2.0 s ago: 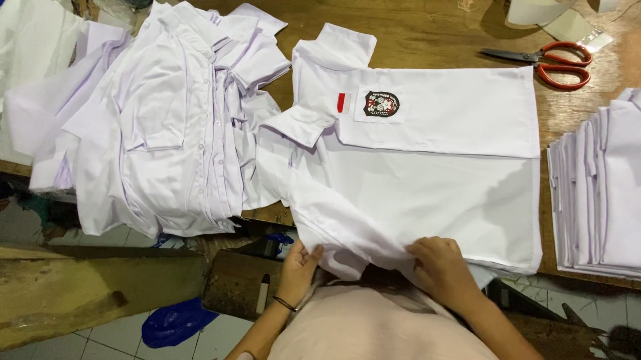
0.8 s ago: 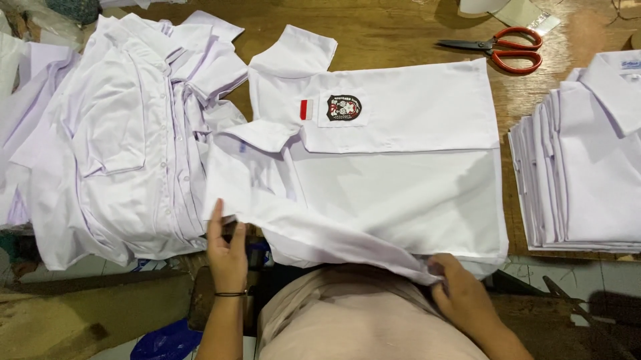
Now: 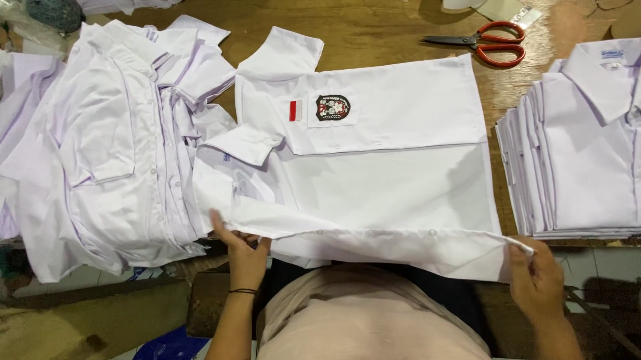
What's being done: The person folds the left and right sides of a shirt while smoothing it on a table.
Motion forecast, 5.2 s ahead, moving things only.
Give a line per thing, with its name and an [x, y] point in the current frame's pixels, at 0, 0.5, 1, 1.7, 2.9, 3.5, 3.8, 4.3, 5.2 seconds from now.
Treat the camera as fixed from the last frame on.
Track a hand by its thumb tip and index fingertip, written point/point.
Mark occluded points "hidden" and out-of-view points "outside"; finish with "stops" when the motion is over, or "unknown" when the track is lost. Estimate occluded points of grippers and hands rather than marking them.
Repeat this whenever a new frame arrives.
left hand: [263, 234]/[212, 212] [249, 244]/[233, 225] [231, 219]/[215, 202] [214, 159]/[190, 130] [221, 200]/[230, 188] [270, 239]/[261, 212] [266, 266]/[254, 242] [229, 208]/[234, 197] [231, 194]/[191, 165]
right hand: [516, 250]/[511, 242] [489, 170]/[491, 174] [498, 203]/[490, 209] [498, 152]/[500, 170] [483, 152]/[482, 160] [484, 152]/[482, 163] [484, 154]/[483, 168] [486, 162]/[487, 170] [474, 187]/[482, 192]

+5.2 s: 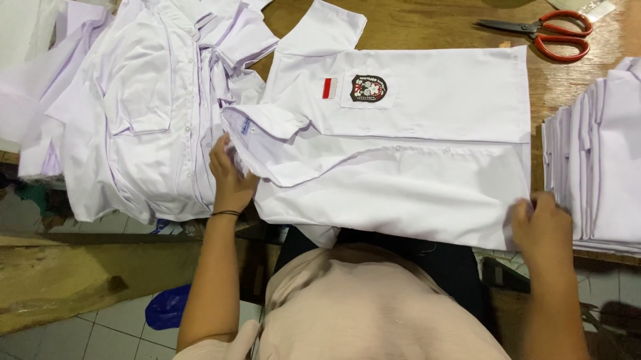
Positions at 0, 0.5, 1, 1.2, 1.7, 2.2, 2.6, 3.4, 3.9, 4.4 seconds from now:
white short-sleeved shirt with crest and flag patch: [389, 145] [390, 138] [389, 138] [389, 137] [388, 136] stops
left hand: [262, 170]/[226, 136] [236, 129]/[228, 133] [250, 132]/[240, 124] [266, 125]/[260, 105] [257, 117]/[246, 85] [282, 113]/[305, 97] [300, 125]/[290, 115] [295, 121]/[288, 123] [288, 118]/[288, 126] [358, 160]/[366, 142]
right hand: [520, 199]/[529, 204] [540, 158]/[542, 165] [517, 161]/[541, 146] [485, 167]/[499, 149] [473, 171]/[480, 160] [479, 148]/[483, 133] [480, 145]/[483, 128] [512, 146]/[507, 137] [523, 156]/[510, 135] [411, 176]/[412, 155]

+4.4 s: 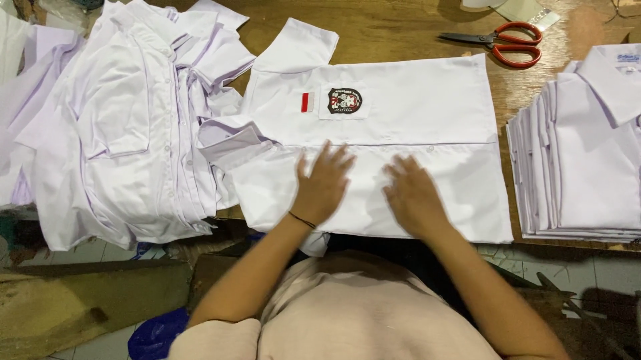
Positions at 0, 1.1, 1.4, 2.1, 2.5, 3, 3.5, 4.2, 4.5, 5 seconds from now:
right hand: [393, 186]/[392, 165] [486, 150]/[490, 143] [496, 145]/[493, 135] [381, 203]/[393, 173] [444, 197]/[466, 172] [408, 195]/[422, 168] [465, 190]/[493, 168] [409, 197]/[425, 170] [465, 196]/[491, 171] [392, 197]/[403, 167]

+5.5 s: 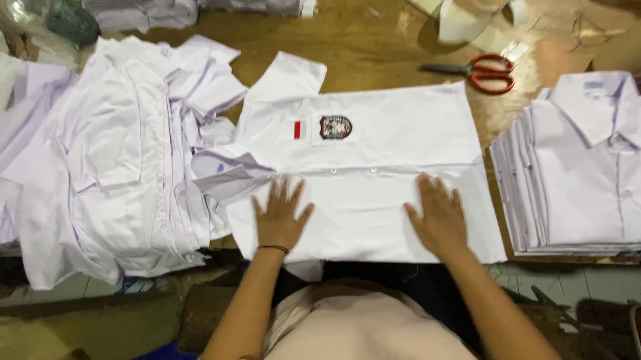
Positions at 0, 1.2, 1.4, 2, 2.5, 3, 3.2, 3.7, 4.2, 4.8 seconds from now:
white short-sleeved shirt with crest and flag patch: [351, 171] [347, 177] stops
left hand: [311, 205]/[302, 181] [326, 216]/[323, 192] [291, 217]/[288, 194] [335, 222]/[329, 194] [310, 223]/[304, 197] [294, 220]/[285, 198] [340, 220]/[341, 195] [312, 223]/[305, 198] [307, 218]/[300, 195] [308, 217]/[301, 194]
right hand: [404, 205]/[419, 179] [367, 215]/[373, 190] [407, 215]/[417, 191] [375, 220]/[381, 193] [411, 217]/[422, 191] [406, 218]/[419, 191] [352, 223]/[356, 196] [408, 214]/[422, 188] [403, 197]/[421, 175] [406, 203]/[426, 178]

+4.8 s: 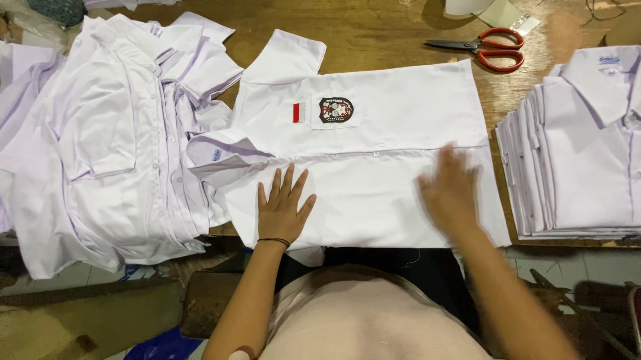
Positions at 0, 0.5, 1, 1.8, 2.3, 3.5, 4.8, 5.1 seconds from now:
white short-sleeved shirt with crest and flag patch: [355, 155] [352, 156] [352, 156] [352, 151] [349, 160] [354, 121] [351, 105] [350, 106]
left hand: [314, 193]/[306, 170] [312, 195]/[304, 172] [238, 197]/[226, 184] [230, 154]/[204, 130] [229, 145]/[204, 124] [251, 210]/[251, 193] [252, 238]/[248, 235] [286, 242]/[295, 242]
right hand: [415, 179]/[437, 152] [429, 205]/[444, 176] [463, 180]/[471, 161] [459, 114]/[488, 99] [461, 102]/[478, 100] [356, 205]/[351, 193] [315, 227]/[308, 226] [308, 228]/[304, 226]

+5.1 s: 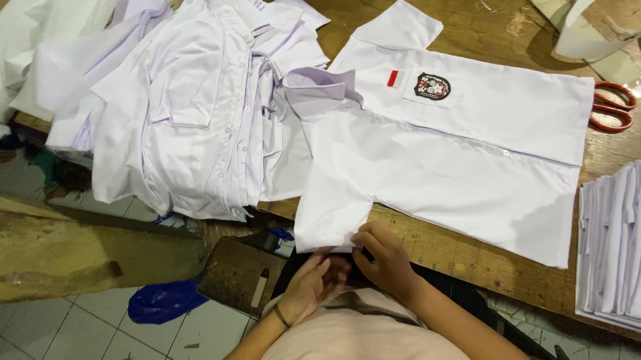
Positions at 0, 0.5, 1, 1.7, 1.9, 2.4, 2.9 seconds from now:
white short-sleeved shirt with crest and flag patch: [437, 134] [427, 130] [417, 131] [425, 130] [430, 126] [440, 127] [440, 127]
left hand: [332, 253]/[339, 254] [332, 241]/[339, 237] [329, 251]/[335, 248] [299, 235]/[287, 225] [300, 237]/[287, 225] [370, 178]/[363, 153] [364, 180]/[345, 148]
right hand: [356, 245]/[353, 242] [346, 234]/[345, 235] [345, 243]/[341, 240] [358, 259]/[355, 253] [382, 225]/[379, 217] [408, 227]/[420, 197] [492, 237]/[521, 218]

